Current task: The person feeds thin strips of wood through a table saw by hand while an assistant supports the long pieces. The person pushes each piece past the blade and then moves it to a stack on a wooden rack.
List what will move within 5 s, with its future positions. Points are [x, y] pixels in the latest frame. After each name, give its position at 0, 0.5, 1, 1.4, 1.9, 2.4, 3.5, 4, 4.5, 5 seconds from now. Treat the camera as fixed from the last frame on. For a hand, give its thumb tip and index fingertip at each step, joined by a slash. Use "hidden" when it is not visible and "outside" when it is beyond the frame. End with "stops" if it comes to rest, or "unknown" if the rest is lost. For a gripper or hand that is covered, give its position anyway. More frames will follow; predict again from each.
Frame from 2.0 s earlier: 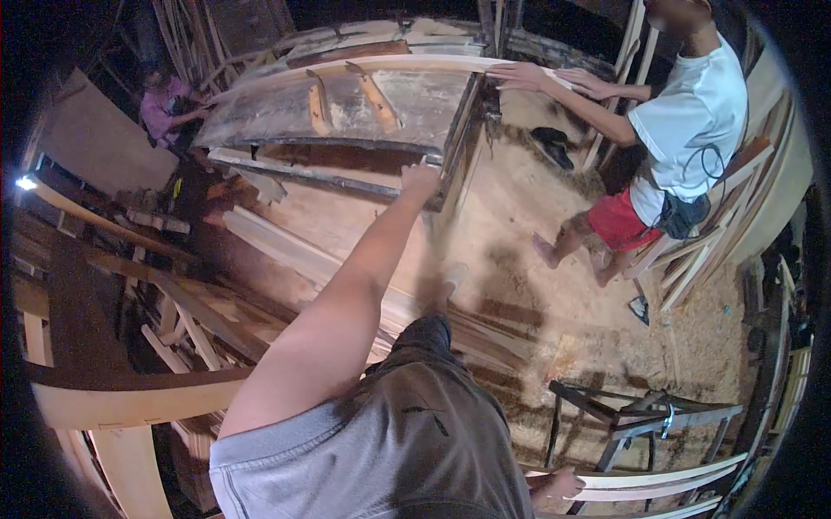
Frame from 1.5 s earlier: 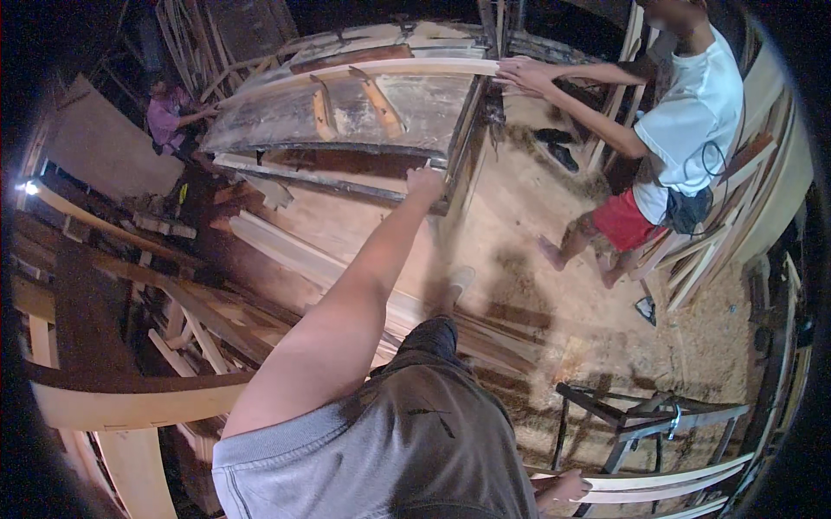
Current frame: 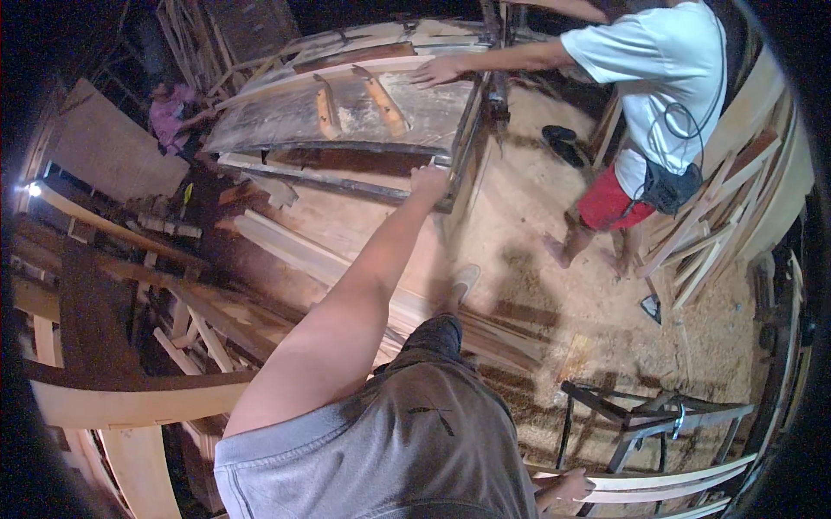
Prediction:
right hand: [586, 471]/[594, 486] [587, 471]/[588, 486] [586, 471]/[592, 486] [584, 473]/[593, 486] [585, 472]/[591, 487] [585, 473]/[592, 488] [590, 441]/[603, 456] [592, 436]/[606, 450] [590, 445]/[602, 461] [590, 451]/[601, 468]

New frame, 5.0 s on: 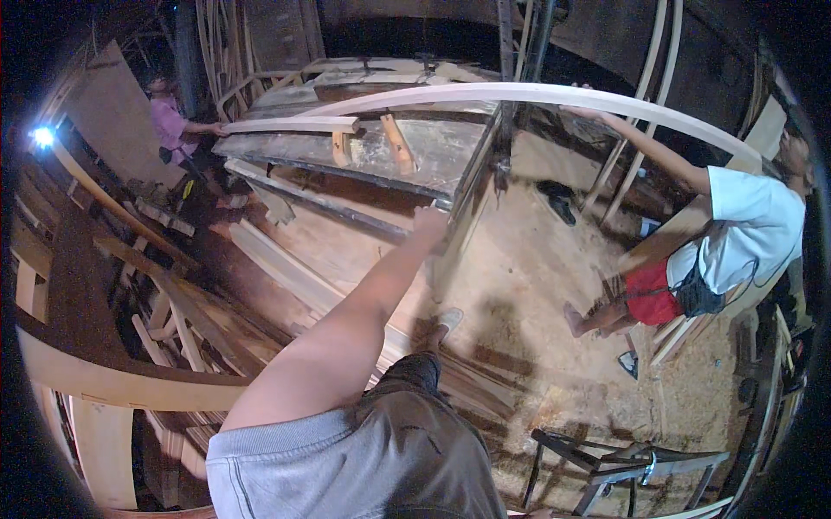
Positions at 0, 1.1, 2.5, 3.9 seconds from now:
left hand: [440, 224]/[439, 224] [439, 225]/[433, 222] [454, 267]/[460, 251] outside
right hand: [558, 492]/[568, 508] [551, 511]/outside [545, 503]/outside outside

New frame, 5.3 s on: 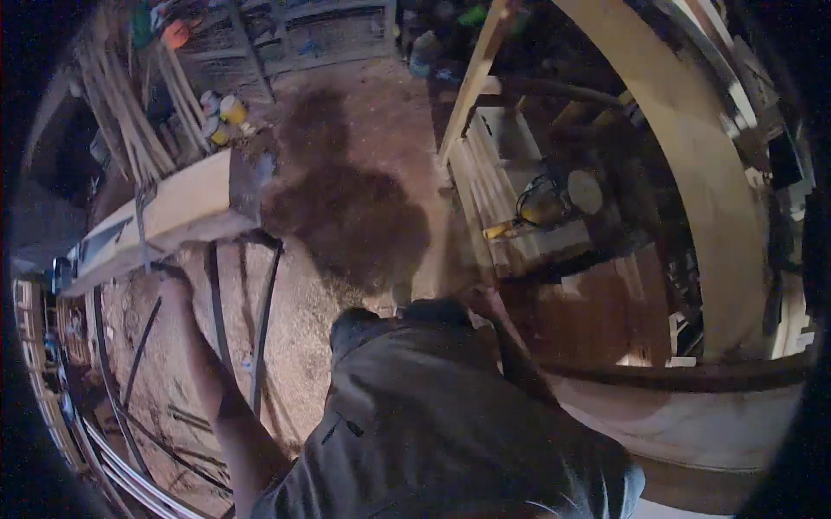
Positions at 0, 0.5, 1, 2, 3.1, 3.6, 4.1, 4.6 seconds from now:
left hand: [185, 260]/[177, 263] [160, 236]/[156, 249] [339, 121]/[341, 118] [318, 162]/[309, 168] [246, 125]/[243, 132] [151, 183]/[153, 191] [131, 256]/[134, 262] [143, 199]/[145, 196]
right hand: [477, 295]/[476, 298] [467, 231]/[467, 237] [347, 107]/[350, 116] [497, 156]/[497, 163] [346, 85]/[352, 86] [256, 84]/[261, 84] [212, 123]/[217, 119] [148, 192]/[152, 188]

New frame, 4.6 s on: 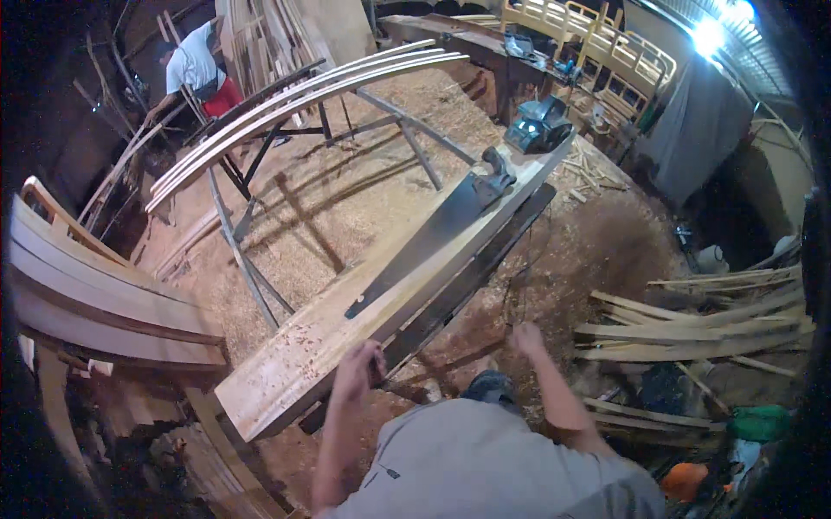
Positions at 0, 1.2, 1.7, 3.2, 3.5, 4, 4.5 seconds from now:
handsaw with dark steel blade: [444, 221] [544, 154] [608, 114] [552, 43] [551, 24] [518, 32] hidden
left hand: [376, 340]/[384, 345] [557, 166]/[551, 168] [625, 139]/[619, 152] [555, 60]/[556, 63] [542, 68]/[540, 68] [536, 68]/[533, 67] [555, 104]/[553, 107]
right hand: [518, 329]/[519, 338] [600, 191]/[597, 168] [645, 160]/[642, 161] [574, 71]/[572, 69] [559, 44]/[559, 43] [530, 47]/[530, 47] [510, 45]/[510, 46]

